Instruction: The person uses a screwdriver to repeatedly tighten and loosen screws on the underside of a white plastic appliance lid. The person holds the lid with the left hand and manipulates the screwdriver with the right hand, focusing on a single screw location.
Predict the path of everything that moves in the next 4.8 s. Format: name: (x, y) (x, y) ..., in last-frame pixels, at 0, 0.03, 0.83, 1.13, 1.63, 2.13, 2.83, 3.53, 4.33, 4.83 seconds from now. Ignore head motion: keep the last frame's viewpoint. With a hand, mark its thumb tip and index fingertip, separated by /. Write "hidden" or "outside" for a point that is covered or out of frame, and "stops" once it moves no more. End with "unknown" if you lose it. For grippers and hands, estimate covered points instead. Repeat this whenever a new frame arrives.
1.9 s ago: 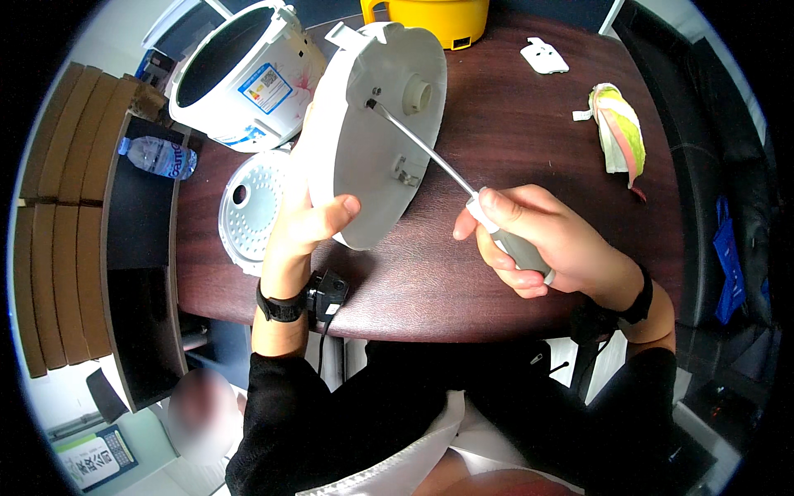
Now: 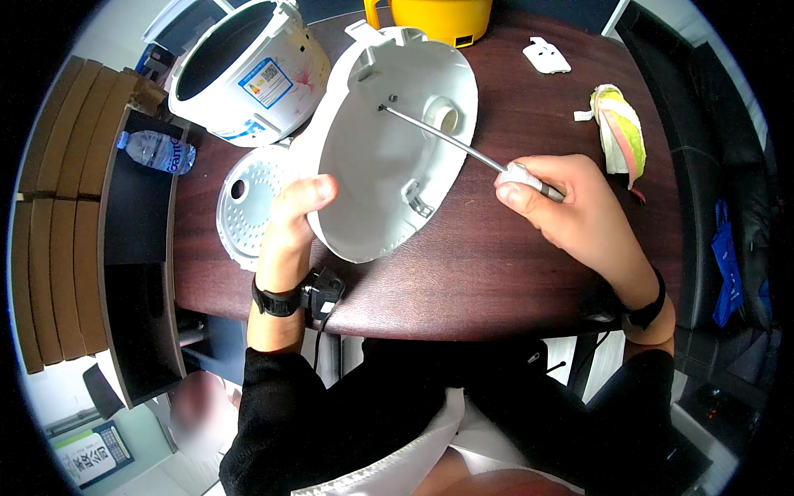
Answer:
white plastic rice cooker lid: (390, 143) (385, 140) (393, 146) (396, 126) (362, 102) (355, 100) (358, 109) (370, 117) stops
gray and white screwdriver: (511, 174) (505, 172) (529, 118) (541, 110) (521, 131) (494, 174) (479, 190) (472, 185) (481, 179) (478, 180)
left hand: (328, 181)/(363, 121) (328, 180)/(362, 121) (240, 135)/(303, 96) (226, 170)/(314, 98) (278, 125)/(321, 86) (290, 134)/(315, 89) (311, 145)/(341, 85) (301, 116)/(345, 85) (272, 94)/(326, 71) (268, 95)/(326, 73)
right hand: (502, 193)/(513, 199) (500, 192)/(512, 200) (502, 128)/(516, 141) (515, 123)/(513, 136) (529, 152)/(524, 123) (509, 181)/(494, 163) (482, 201)/(498, 204) (473, 191)/(482, 185) (489, 189)/(494, 193) (490, 193)/(493, 170)

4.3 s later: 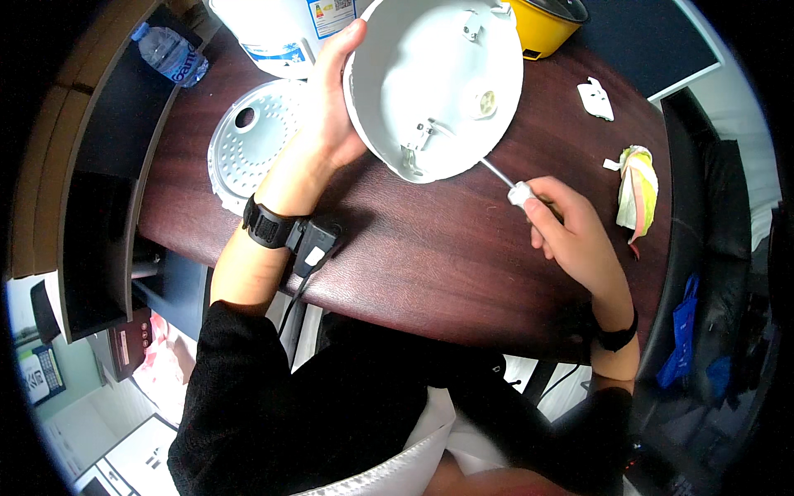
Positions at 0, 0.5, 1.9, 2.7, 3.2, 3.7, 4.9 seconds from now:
gray and white screwdriver: (517, 191) (518, 191) (517, 200) (498, 219) (519, 189) (503, 207) (533, 203)
left hand: (352, 20)/(408, 25) (345, 20)/(406, 27) (379, 35)/(416, 36) (399, 40)/(431, 41) (383, 28)/(427, 30) (381, 34)/(423, 34) (370, 32)/(419, 34)
right hand: (524, 204)/(524, 208) (526, 209)/(536, 187) (524, 215)/(533, 199) (497, 232)/(503, 237) (516, 194)/(531, 199) (494, 211)/(515, 229) (529, 214)/(539, 214)

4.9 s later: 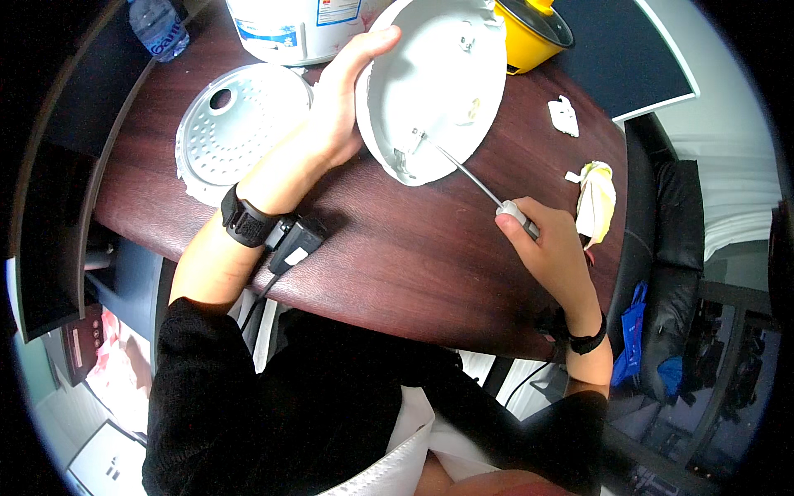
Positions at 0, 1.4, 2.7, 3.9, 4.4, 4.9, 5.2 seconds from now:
white plastic rice cooker lid: (431, 89) (436, 99) (438, 103) (447, 102) stops
gray and white screwdriver: (505, 208) (517, 194) (512, 219) (497, 235) (512, 217) stops
left hand: (391, 27)/(425, 37) (412, 36)/(442, 46) (432, 59)/(446, 65) (444, 77)/(461, 94) (432, 66)/(454, 92) stops
right hand: (502, 218)/(510, 218) (512, 213)/(530, 191) (514, 231)/(516, 223) (515, 223)/(484, 256) (513, 230)/(519, 219) (513, 222)/(518, 211) (511, 219)/(512, 218)

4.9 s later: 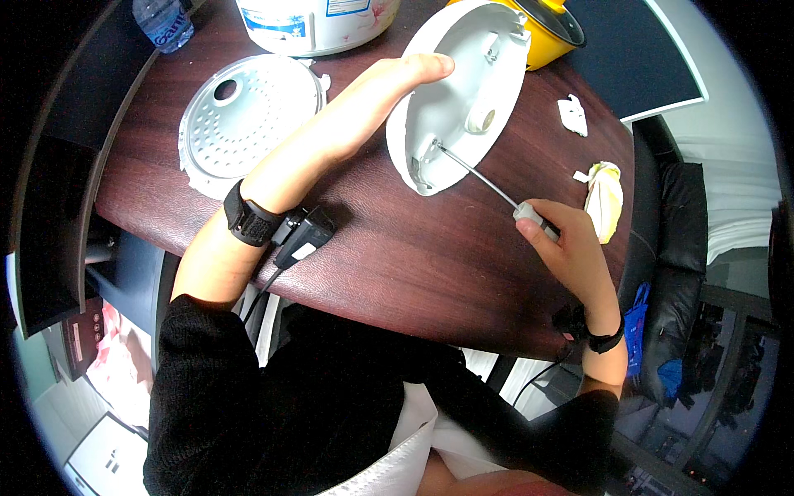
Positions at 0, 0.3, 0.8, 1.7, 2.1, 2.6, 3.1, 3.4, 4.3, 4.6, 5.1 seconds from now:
gray and white screwdriver: (521, 211) (518, 210) (498, 227) (519, 202) (507, 219) (513, 205) (501, 222) (501, 225) (497, 221) (513, 201) (493, 214)
left hand: (446, 58)/(465, 85) (444, 57)/(466, 83) (447, 63)/(466, 81) (436, 51)/(462, 73) (441, 54)/(465, 75) (441, 53)/(463, 72) (442, 53)/(466, 77) (448, 62)/(466, 78) (447, 58)/(469, 77) (446, 50)/(467, 63) (433, 43)/(459, 60)
right hand: (523, 221)/(528, 210) (521, 218)/(521, 217) (513, 220)/(488, 246) (515, 211)/(523, 212) (513, 210)/(499, 243) (510, 214)/(519, 217) (514, 203)/(495, 245) (516, 207)/(494, 247) (506, 205)/(491, 245) (509, 206)/(519, 213) (496, 206)/(494, 238)

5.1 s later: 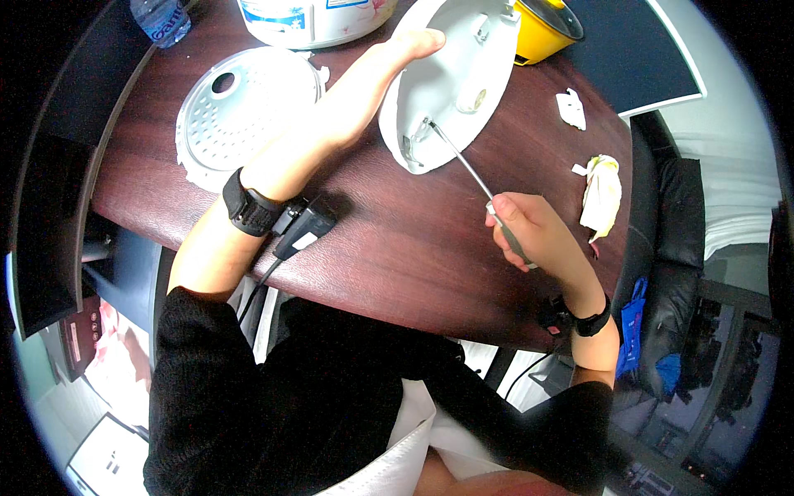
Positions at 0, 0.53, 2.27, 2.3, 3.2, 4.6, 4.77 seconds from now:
white plastic rice cooker lid: (448, 79) (451, 75) (421, 27) (419, 25) (429, 35) (419, 25) (424, 28)
gray and white screwdriver: (494, 205) (489, 213) (469, 187) (467, 187) (499, 173) (478, 176) (483, 177)
left hand: (436, 33)/(461, 51) (437, 33)/(453, 42) (345, 48)/(377, 31) (342, 47)/(376, 29) outside/(370, 0) outside (335, 9)/outside
right hand: (497, 197)/(495, 230) (500, 193)/(483, 235) (480, 169)/(459, 218) (480, 168)/(457, 218) (495, 175)/(504, 196) (479, 175)/(475, 214) (485, 175)/(482, 215)

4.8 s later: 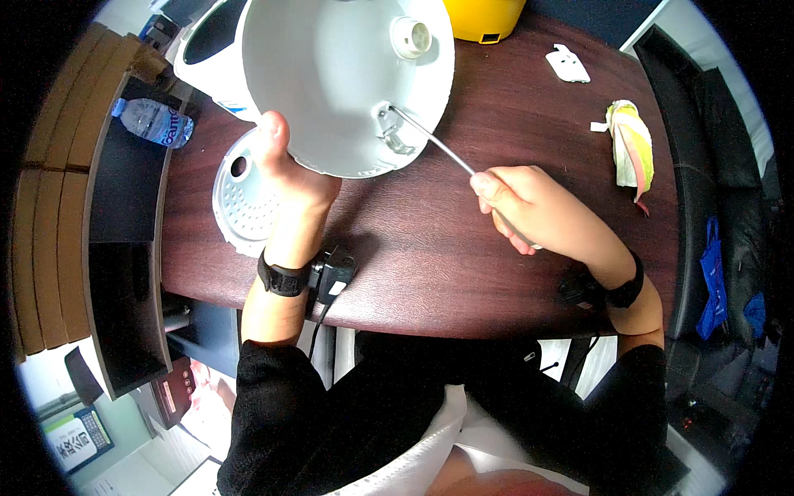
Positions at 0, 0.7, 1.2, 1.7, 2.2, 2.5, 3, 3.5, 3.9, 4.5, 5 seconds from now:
white plastic rice cooker lid: (346, 74) (334, 75) (339, 73) (347, 73) (350, 70) (362, 74) (366, 77) (359, 86) (352, 84) (359, 77) (402, 96)
gray and white screwdriver: (478, 179) (466, 188) (457, 194) (506, 159) (522, 158) (520, 165) (512, 171) (495, 177) (473, 188) (529, 124) (572, 109)
left hand: (255, 112)/(298, 69) (252, 135)/(289, 77) (271, 123)/(305, 76) (248, 104)/(290, 61) (234, 109)/(281, 59) (243, 104)/(291, 57) (248, 109)/(297, 61) (262, 114)/(315, 53) (228, 151)/(294, 70) (259, 103)/(321, 52) (277, 128)/(350, 67)
right hand: (475, 178)/(492, 216) (466, 178)/(477, 221) (463, 174)/(461, 227) (504, 171)/(520, 181) (523, 172)/(535, 177) (523, 180)/(535, 175) (514, 186)/(528, 186) (494, 188)/(509, 199) (480, 179)/(471, 215) (525, 130)/(525, 152) (531, 101)/(545, 122)

